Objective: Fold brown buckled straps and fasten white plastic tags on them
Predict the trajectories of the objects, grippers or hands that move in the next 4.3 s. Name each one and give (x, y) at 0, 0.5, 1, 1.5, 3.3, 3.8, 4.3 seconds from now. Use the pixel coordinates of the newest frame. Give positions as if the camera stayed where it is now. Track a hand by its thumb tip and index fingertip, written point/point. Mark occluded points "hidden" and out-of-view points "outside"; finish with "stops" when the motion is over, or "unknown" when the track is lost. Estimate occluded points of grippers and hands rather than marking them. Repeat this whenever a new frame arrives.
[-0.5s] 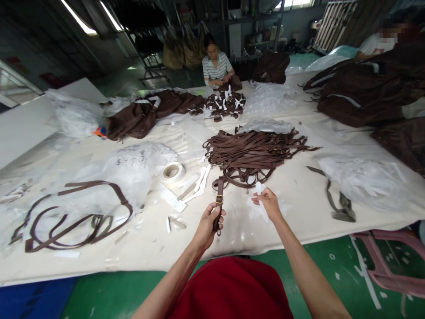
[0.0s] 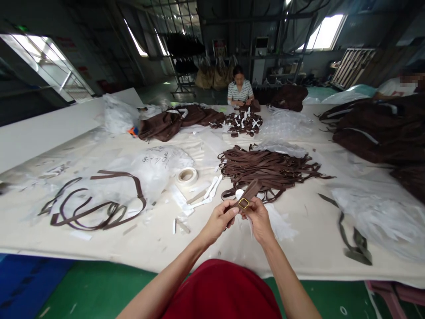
brown buckled strap: (244, 203) (238, 202) (229, 199) (222, 199) hidden (207, 235) (202, 244)
white plastic tag: (240, 196) (229, 199) (231, 211) (224, 201) hidden (202, 229) (198, 234)
left hand: (240, 209)/(239, 210) (235, 207)/(231, 207) (226, 204)/(226, 203) (221, 204)/(221, 198) unknown
right hand: (242, 206)/(246, 204) (234, 206)/(237, 209) (232, 216)/(233, 224) (226, 206)/(227, 207) unknown

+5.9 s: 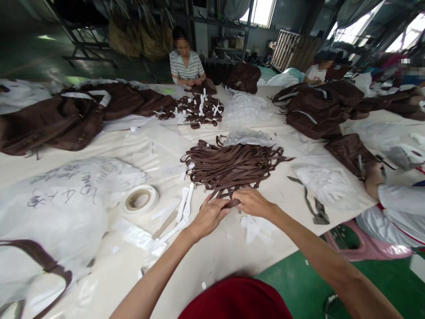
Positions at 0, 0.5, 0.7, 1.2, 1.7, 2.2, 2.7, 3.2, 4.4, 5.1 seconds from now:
brown buckled strap: (232, 203) (241, 147) (232, 146) (213, 136) (214, 175) (219, 251) (207, 247) (212, 260) (205, 251) (206, 242)
left hand: (231, 209)/(230, 209) (219, 185)/(221, 182) (210, 201)/(215, 198) (193, 217)/(199, 218) (180, 224)/(187, 225) (185, 249)/(188, 248) (186, 243)/(190, 243) (187, 243)/(190, 244) (200, 258)/(202, 245) (202, 253)/(201, 258)
right hand: (236, 203)/(234, 204) (257, 115)/(264, 127) (242, 94)/(246, 116) (151, 45)/(198, 80) (183, 120)/(222, 131) (259, 266)/(254, 266) (224, 261)/(217, 245) (217, 266)/(218, 268) (215, 249)/(213, 251) (254, 215)/(254, 215)

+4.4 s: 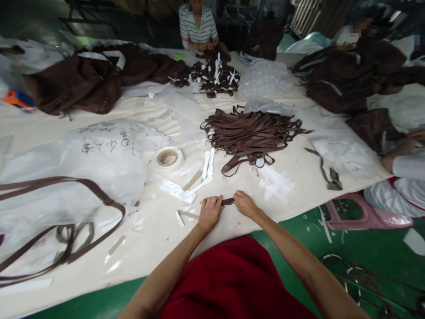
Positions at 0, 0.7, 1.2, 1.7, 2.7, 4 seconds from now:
brown buckled strap: (226, 202) (230, 192) (225, 198) (226, 196) (263, 182) (251, 185)
white plastic tag: hidden hidden hidden (269, 169) (254, 186) (250, 195)
left hand: (223, 207)/(223, 198) (228, 199)/(226, 204) (230, 201)/(224, 207) (234, 199)/(226, 204) (268, 190)/(260, 193) (245, 197)/(247, 192)
right hand: (235, 201)/(234, 203) (270, 178)/(269, 178) (263, 174)/(264, 173) (266, 174)/(267, 174) (261, 190)/(259, 197) (251, 189)/(251, 197)

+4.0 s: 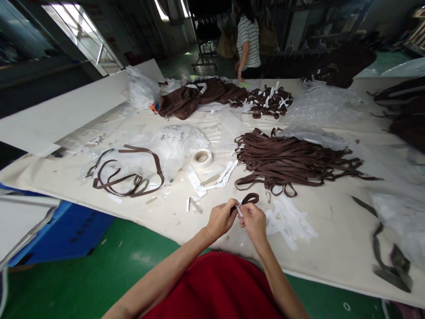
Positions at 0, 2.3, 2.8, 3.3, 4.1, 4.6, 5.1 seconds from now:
white plastic tag: (239, 211) hidden (223, 218) hidden hidden hidden hidden

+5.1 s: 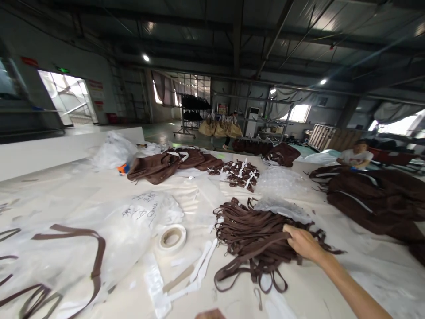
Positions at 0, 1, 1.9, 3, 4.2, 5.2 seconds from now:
brown buckled strap: (274, 241) (241, 203) (226, 220) outside outside outside
right hand: (286, 237)/(280, 236) (250, 192)/(245, 189) (224, 176)/(223, 178) outside outside outside

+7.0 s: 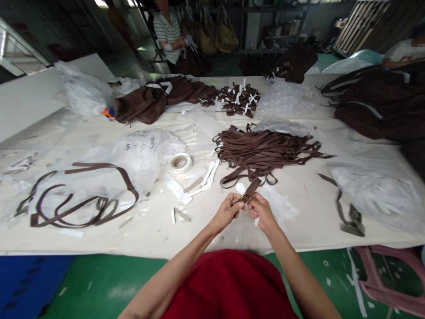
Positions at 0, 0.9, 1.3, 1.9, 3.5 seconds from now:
brown buckled strap: (247, 196) (241, 194) (245, 195) (244, 195) (226, 233)
white plastic tag: (242, 191) (245, 209) (244, 201) (239, 203) (223, 221)
left hand: (245, 202)/(242, 200) (238, 202)/(236, 200) (236, 204)/(236, 198) (234, 206)/(238, 202) (223, 224)/(223, 230)
right hand: (247, 201)/(248, 200) (245, 213)/(246, 218) (244, 204)/(244, 207) (241, 202)/(241, 205) (221, 207)/(223, 211)

